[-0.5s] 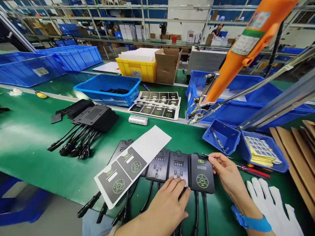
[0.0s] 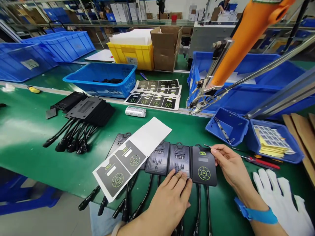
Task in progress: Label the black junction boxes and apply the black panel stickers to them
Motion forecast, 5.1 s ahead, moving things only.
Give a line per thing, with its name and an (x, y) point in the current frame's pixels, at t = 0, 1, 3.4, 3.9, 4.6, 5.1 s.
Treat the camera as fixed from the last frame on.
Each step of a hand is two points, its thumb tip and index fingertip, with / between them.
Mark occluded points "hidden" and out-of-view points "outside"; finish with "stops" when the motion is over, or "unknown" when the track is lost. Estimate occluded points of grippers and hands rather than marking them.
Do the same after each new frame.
white sticker backing sheet: (133, 157) (133, 157) hidden hidden (123, 168) (110, 153)
black panel sticker with green markings: (130, 157) (130, 157) hidden hidden (106, 185) (178, 162)
black panel sticker with green markings: (113, 175) (113, 175) hidden hidden (87, 213) (84, 179)
left hand: (192, 200)/(192, 180) (197, 209)/(195, 180) unknown

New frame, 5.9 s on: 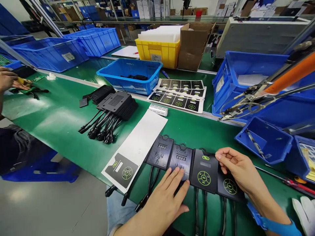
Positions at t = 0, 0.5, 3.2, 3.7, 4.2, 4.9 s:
white sticker backing sheet: (136, 148) (136, 148) (155, 166) (163, 32) hidden hidden
black panel sticker with green markings: (122, 170) (122, 170) (131, 227) hidden hidden (180, 166)
left hand: (189, 211)/(189, 182) (191, 212)/(193, 183) (138, 182)/(145, 169) (201, 40)/(205, 41) (181, 132)/(187, 128) (159, 193)/(161, 169)
right hand: (215, 153)/(215, 156) (215, 154)/(215, 156) (149, 204)/(130, 200) unknown

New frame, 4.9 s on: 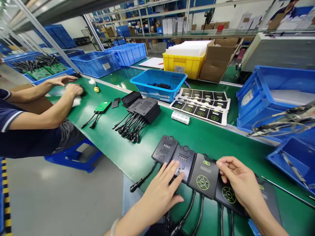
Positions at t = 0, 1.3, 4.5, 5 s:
white sticker backing sheet: (199, 111) (199, 111) (156, 204) (142, 203)
black panel sticker with green markings: (204, 176) (203, 175) (181, 175) (181, 175)
left hand: (180, 199)/(184, 175) (194, 212)/(191, 184) (149, 206)/(146, 210) (140, 181)/(164, 165)
right hand: (217, 161)/(218, 163) (213, 162)/(215, 164) (160, 200)/(159, 180) (196, 152)/(198, 153)

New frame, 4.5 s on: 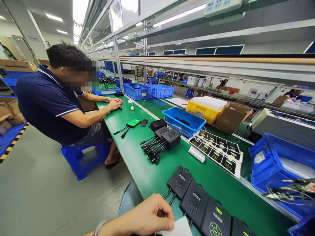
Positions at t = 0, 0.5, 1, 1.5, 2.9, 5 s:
white sticker backing sheet: (177, 228) (219, 160) stops
black panel sticker with green markings: hidden (198, 196) (196, 199) (196, 197) (196, 200) (194, 202)
left hand: (173, 226)/(168, 230) (156, 202)/(180, 195) (161, 215)/(179, 204) (164, 213)/(183, 207) (165, 212)/(182, 208) (171, 177)/(173, 171)
right hand: (185, 222)/(184, 203) (216, 190)/(216, 193) (208, 189)/(210, 193) (206, 188)/(209, 192) (205, 191)/(207, 195) (220, 188)/(221, 185)

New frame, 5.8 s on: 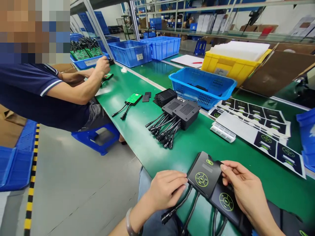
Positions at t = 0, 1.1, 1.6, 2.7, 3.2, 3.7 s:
left hand: (184, 185)/(190, 182) (184, 184)/(192, 181) (185, 184)/(191, 180) (185, 183)/(192, 180) (186, 183)/(194, 182) (194, 183)/(194, 161)
right hand: (220, 164)/(220, 163) (218, 163)/(219, 163) (217, 163)/(218, 165) (214, 164)/(215, 165) (311, 218)/(297, 213) outside

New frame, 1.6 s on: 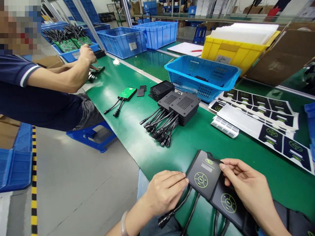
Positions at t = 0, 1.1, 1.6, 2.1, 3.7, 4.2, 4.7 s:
black panel sticker with green markings: hidden outside outside outside outside (301, 228) (284, 207)
black junction box with cables: hidden hidden outside outside outside outside (273, 225)
left hand: (184, 186)/(190, 183) (183, 185)/(191, 182) (185, 186)/(193, 184) (194, 185)/(193, 161) (228, 209)/(235, 176) outside outside
right hand: (219, 163)/(219, 163) (216, 164)/(216, 164) outside/(306, 213) outside unknown

